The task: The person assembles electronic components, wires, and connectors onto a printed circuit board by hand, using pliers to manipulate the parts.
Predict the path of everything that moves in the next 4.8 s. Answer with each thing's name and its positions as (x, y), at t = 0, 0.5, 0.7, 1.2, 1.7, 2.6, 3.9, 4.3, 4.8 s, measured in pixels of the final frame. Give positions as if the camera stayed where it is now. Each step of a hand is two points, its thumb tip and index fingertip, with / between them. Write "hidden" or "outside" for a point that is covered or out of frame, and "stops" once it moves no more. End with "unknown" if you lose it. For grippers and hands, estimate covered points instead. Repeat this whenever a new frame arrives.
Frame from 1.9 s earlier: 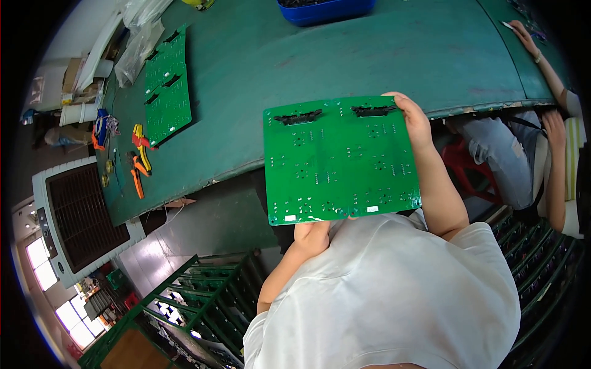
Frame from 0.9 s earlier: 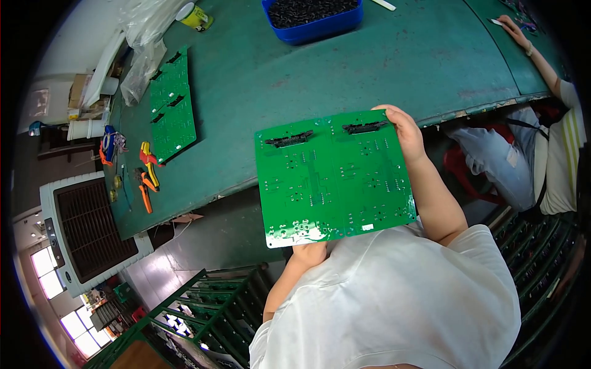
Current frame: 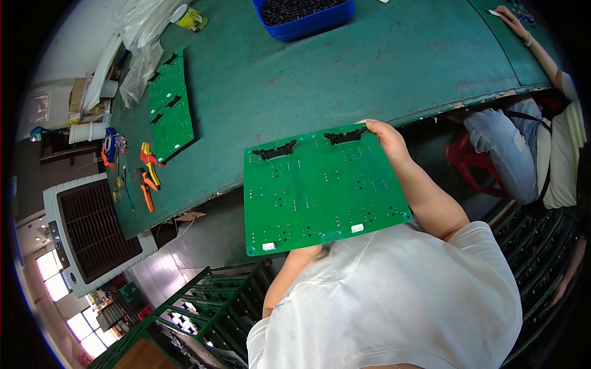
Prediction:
green circuit board with digit displays: (325, 188) (325, 188) (328, 191) (293, 154) (280, 144) (306, 89) (306, 90) (296, 114) (294, 138)
left hand: (320, 224)/(320, 210) (257, 196)/(246, 186) (257, 197)/(242, 190) (240, 206)/(247, 204) (235, 202)/(242, 199) (245, 121)/(250, 122) (256, 114)/(259, 113) (241, 138)/(247, 144) (225, 176)/(241, 171)
right hand: (368, 123)/(352, 127) (370, 126)/(354, 130) (367, 127)/(351, 132) (375, 119)/(371, 152) (381, 135)/(376, 172) (372, 116)/(375, 122) (376, 106)/(378, 110) (360, 131)/(358, 132) (387, 175)/(388, 176)

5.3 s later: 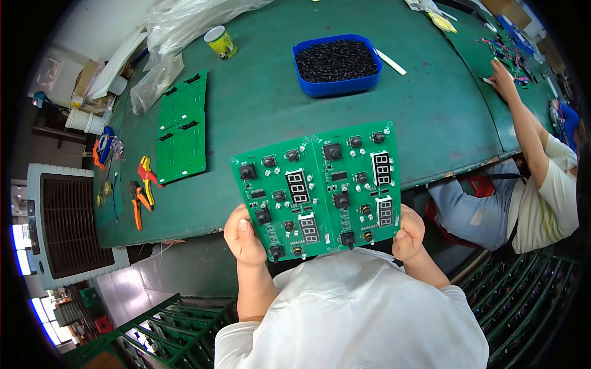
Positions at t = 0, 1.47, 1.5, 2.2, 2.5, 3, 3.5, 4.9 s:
green circuit board with digit displays: (320, 190) (335, 192) (335, 193) (332, 192) (316, 186) (316, 167) (329, 162) (337, 186)
left hand: (244, 220)/(263, 215) (265, 223)/(277, 219) (265, 223)/(277, 219) (264, 222)/(276, 218) (245, 216)/(248, 207) (244, 185)/(243, 177) (248, 174)/(250, 167) (257, 208)/(271, 202)
right hand: (398, 231)/(392, 231) (405, 213)/(401, 221) (405, 213)/(402, 221) (404, 215)/(396, 219) (385, 214)/(381, 215) (390, 207)/(394, 214) (397, 208)/(401, 216) (402, 228)/(399, 230)

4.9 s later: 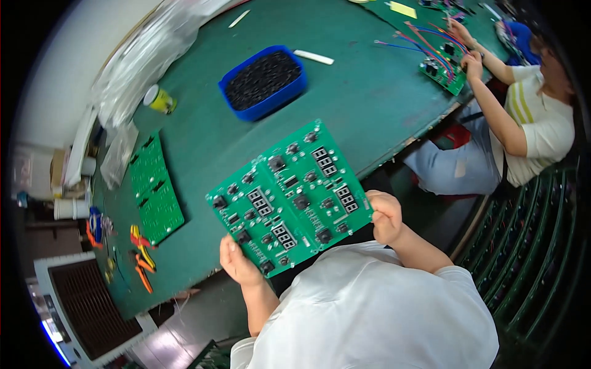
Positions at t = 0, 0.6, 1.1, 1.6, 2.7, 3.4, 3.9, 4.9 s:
green circuit board with digit displays: (292, 198) (288, 206) (286, 208) (288, 203) (283, 204) (283, 205) (285, 206) (286, 211)
right hand: (371, 215)/(371, 217) (374, 217)/(370, 220) (377, 220)/(369, 222) (377, 220)/(368, 222) (371, 211)/(364, 215) (374, 214)/(365, 216) (375, 216)/(368, 221) (378, 228)/(370, 232)

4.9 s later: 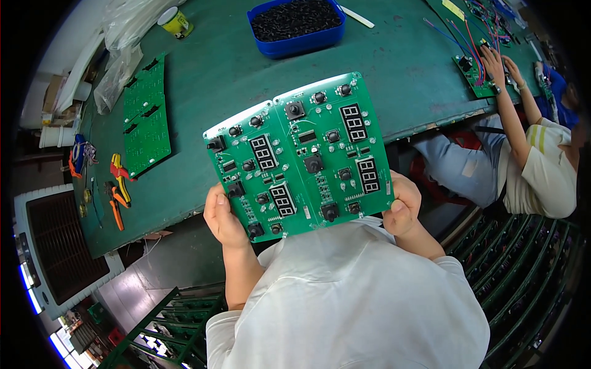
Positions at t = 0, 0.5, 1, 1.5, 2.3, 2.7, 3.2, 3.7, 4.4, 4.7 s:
green circuit board with digit displays: (297, 157) (301, 156) (302, 159) (303, 156) (304, 156) (314, 156) (310, 159) stops
left hand: (219, 195)/(234, 183) (221, 193)/(237, 182) (226, 189)/(238, 181) (224, 182)/(240, 176) (230, 183)/(242, 174) (240, 189)/(253, 180) (242, 198)/(255, 190) (236, 203)/(251, 192) stops
right hand: (395, 201)/(382, 205) (400, 200)/(387, 202) (400, 191)/(383, 198) (398, 188)/(381, 194) (402, 168)/(386, 180) (411, 167)/(396, 178) (404, 164)/(389, 174) (403, 165)/(390, 176) (409, 166)/(389, 173) (407, 164)/(388, 171)

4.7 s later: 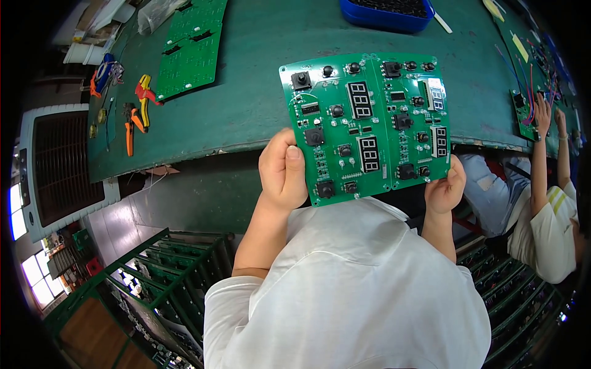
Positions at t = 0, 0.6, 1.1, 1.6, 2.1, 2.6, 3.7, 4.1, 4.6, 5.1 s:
green circuit board with digit displays: (375, 125) (376, 125) (376, 126) (375, 123) (375, 116) (375, 106) (375, 100) (370, 103) (371, 106) (371, 110)
left hand: (295, 145)/(311, 140) (304, 157)/(315, 146) (307, 159)/(316, 148) (304, 154)/(313, 143) (303, 144)/(312, 137) (303, 131)/(311, 124) (311, 116)/(317, 114) (318, 117)/(322, 113) (330, 122)/(332, 114) (337, 133)/(339, 122)
right hand: (457, 168)/(437, 168) (447, 163)/(432, 163) (444, 161)/(432, 168) (445, 162)/(431, 164) (444, 156)/(431, 161) (445, 148)/(431, 149) (442, 145)/(433, 150) (429, 139)/(419, 144) (427, 138)/(423, 146) (427, 135)/(419, 142)

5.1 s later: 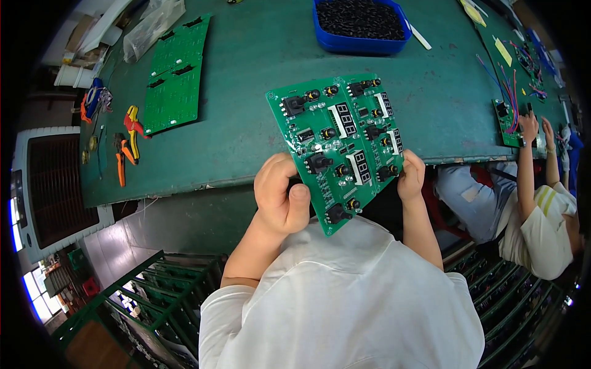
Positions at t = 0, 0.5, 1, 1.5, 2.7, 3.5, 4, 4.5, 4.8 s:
green circuit board with digit displays: (345, 146) (344, 146) (343, 146) (341, 146) (336, 142) (345, 119) (338, 117) stops
left hand: (307, 184)/(310, 169) (308, 187)/(312, 171) (305, 186)/(310, 169) (301, 183)/(306, 162) (289, 181)/(296, 166) (281, 125)/(282, 126) (270, 119)/(272, 121) (348, 205)/(353, 195) (402, 261)/(430, 243)
right hand: (405, 160)/(397, 168) (404, 159)/(396, 168) (404, 158)/(397, 167) (404, 159)/(396, 166) (399, 158)/(393, 167) (396, 151)/(394, 164) (439, 150)/(425, 152) (496, 188)/(497, 187) (488, 204)/(489, 204)

